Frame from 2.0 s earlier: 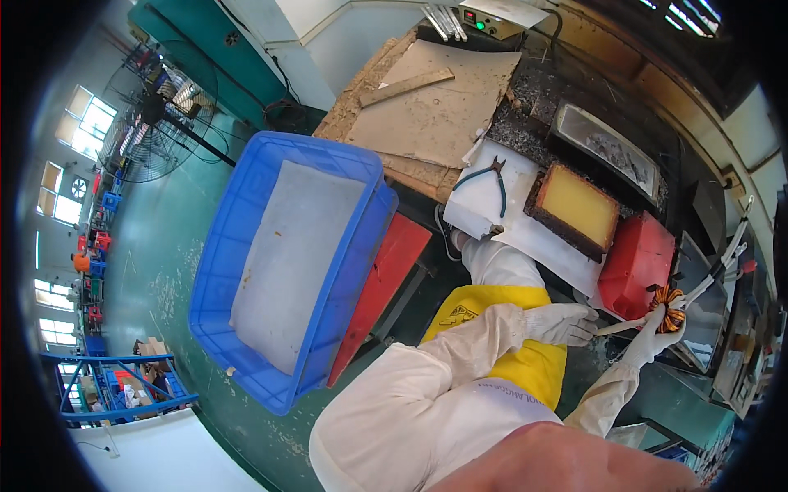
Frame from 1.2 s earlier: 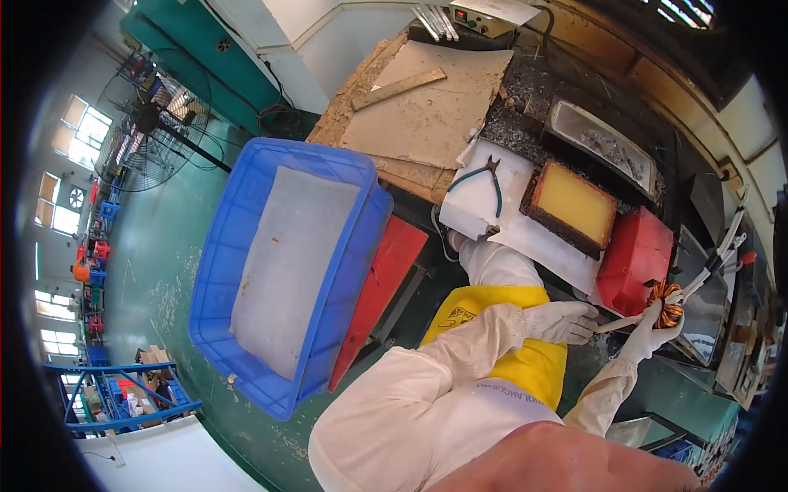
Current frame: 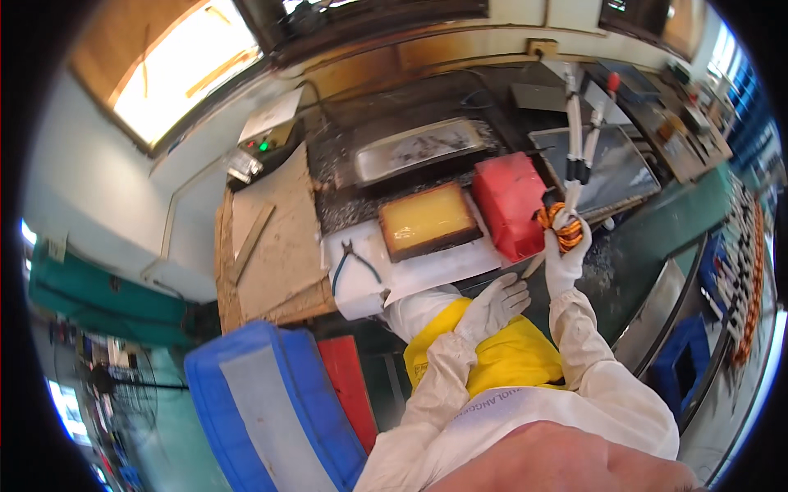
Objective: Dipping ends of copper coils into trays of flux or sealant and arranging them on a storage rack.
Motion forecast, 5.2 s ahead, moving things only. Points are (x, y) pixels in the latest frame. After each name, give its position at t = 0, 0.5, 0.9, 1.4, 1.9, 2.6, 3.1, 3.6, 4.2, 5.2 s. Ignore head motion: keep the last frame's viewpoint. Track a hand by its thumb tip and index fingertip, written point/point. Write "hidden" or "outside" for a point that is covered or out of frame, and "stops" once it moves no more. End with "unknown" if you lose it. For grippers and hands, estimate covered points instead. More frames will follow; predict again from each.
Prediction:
copper coil with white leads: (563, 226) (563, 230) (566, 225) (606, 240) (617, 248) (604, 243) (634, 256) (705, 296) (723, 395) (724, 398)
right hand: (547, 234)/(579, 220) (548, 236)/(578, 224) (555, 232)/(578, 215) (614, 249)/(609, 216) (622, 252)/(606, 240) (612, 246)/(595, 240) (640, 252)/(634, 243) (702, 304)/(710, 286) (723, 400)/(733, 388) (726, 381)/(730, 406)

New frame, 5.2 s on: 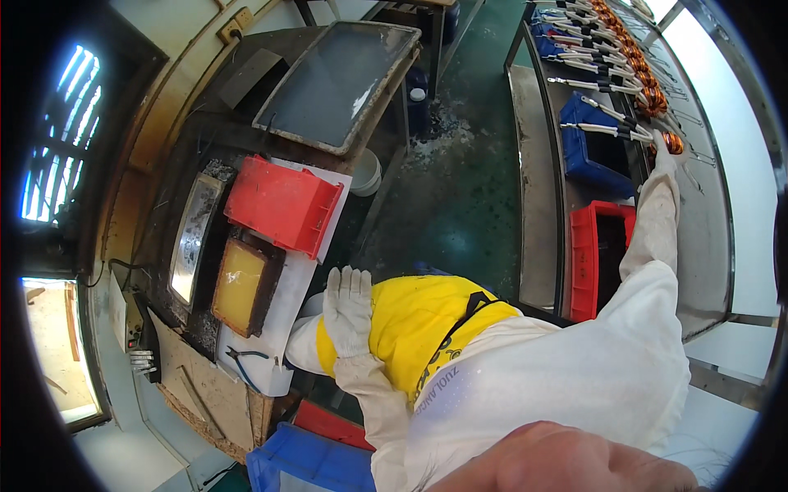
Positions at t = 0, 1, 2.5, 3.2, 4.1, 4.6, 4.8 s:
copper coil with white leads: (666, 144) (656, 113) (659, 119) stops
left hand: (326, 290)/(333, 272) (324, 292)/(332, 273) (332, 286)/(339, 270) (344, 308)/(353, 289) (369, 293)/(382, 272) (444, 237)/(453, 235) (462, 210)/(467, 212)
right hand: (652, 129)/(680, 143) (639, 107)/(667, 122) (534, 186)/(537, 179) (485, 239)/(485, 233) (468, 240)/(468, 230) (618, 142)/(623, 134) (646, 129)/(650, 130)

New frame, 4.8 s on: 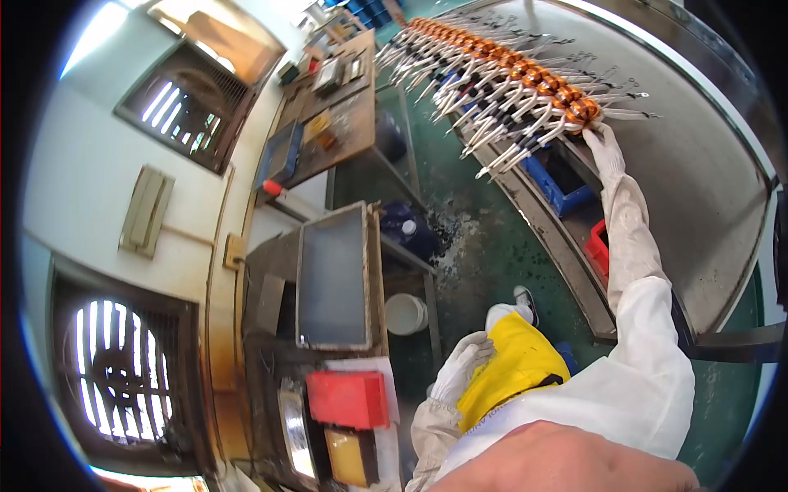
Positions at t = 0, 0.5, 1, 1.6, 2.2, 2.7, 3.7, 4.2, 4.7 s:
left hand: (473, 346)/(483, 337) (507, 214)/(516, 216) (493, 78)/(495, 79) (523, 59)/(512, 52) (506, 57)/(498, 57) (528, 73)/(523, 64) (586, 122)/(588, 106) (522, 34)/(517, 4) outside
right hand: (583, 130)/(588, 123) (580, 147)/(588, 137) (579, 150)/(588, 140) (577, 149)/(588, 146) (570, 146)/(581, 141) (573, 146)/(585, 140) (571, 142)/(583, 145) (608, 223)/(622, 214) (689, 281)/(676, 297)

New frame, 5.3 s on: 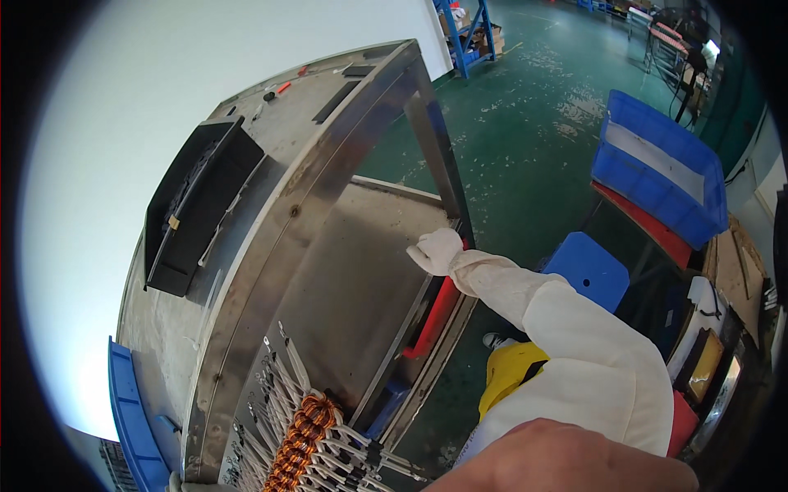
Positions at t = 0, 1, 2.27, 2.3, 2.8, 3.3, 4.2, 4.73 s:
left hand: (225, 456)/(204, 456) (331, 380)/(307, 377) (446, 175)/(413, 148) (444, 173)/(411, 147) (403, 144)/(369, 138) (413, 184)/(383, 171) (504, 170)/(504, 174) (505, 159)/(503, 163)
right hand: (411, 252)/(426, 258) (421, 279)/(431, 273) (433, 215)/(434, 190) (431, 213)/(434, 188) (437, 215)/(435, 195) (580, 307)/(596, 302) (641, 182)/(630, 193) (632, 179)/(622, 185)

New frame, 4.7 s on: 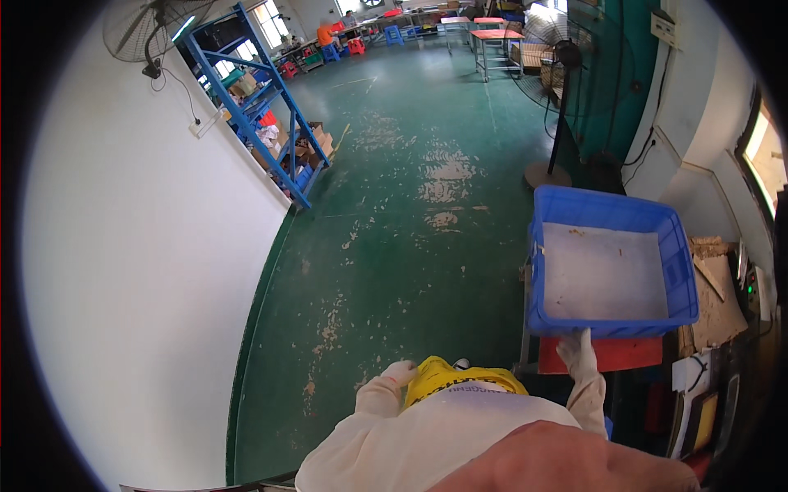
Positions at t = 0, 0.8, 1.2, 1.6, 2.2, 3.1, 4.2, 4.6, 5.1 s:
large blue plastic bin with white liner: (606, 267) (609, 272) (609, 272) (609, 272) (609, 272) (609, 271) (592, 250) (591, 255) (582, 256)
red-topped metal cart: (609, 353) (609, 353) (609, 353) (599, 363) (605, 364) (604, 352) (599, 329) (604, 332) (606, 330)
left hand: (417, 372)/(415, 370) (398, 364)/(395, 364) (411, 339)/(409, 339) (403, 340)/(400, 340) (498, 354)/(497, 351) (546, 358)/(538, 361) (551, 322)/(531, 321) (552, 330)/(528, 331) (555, 344)/(530, 346)
right hand: (587, 329)/(573, 329) (584, 368)/(573, 370) (573, 371)/(564, 377) (571, 371)/(559, 371) (565, 381)/(566, 387) (576, 365)/(605, 370) (643, 339)/(634, 346) (641, 342)/(637, 351) (642, 325)/(640, 331)

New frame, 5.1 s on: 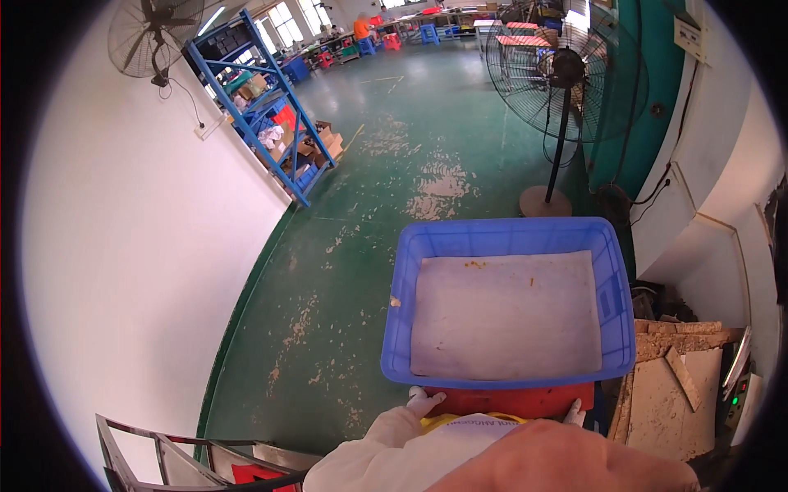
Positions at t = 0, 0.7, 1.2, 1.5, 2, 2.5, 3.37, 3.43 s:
large blue plastic bin with white liner: (507, 307) (492, 292) (486, 285) (483, 285) (478, 286) (483, 286) (480, 265) (478, 266)
red-topped metal cart: (507, 400) (517, 370) (515, 359) (515, 358) (513, 359) (515, 360) (516, 342) (514, 343)
left hand: (446, 396)/(425, 389) (460, 404)/(437, 382) (465, 394)/(437, 378) (469, 394)/(437, 378) (463, 396)/(437, 378) (469, 398)/(437, 377) (460, 381)/(441, 357) (460, 379)/(442, 355)
right hand: (578, 399)/(579, 402) (578, 359)/(588, 333) (581, 338)/(583, 312) (581, 337)/(583, 309) (577, 342)/(585, 313) (564, 333)/(584, 317) (558, 323)/(580, 295) (559, 321)/(580, 294)

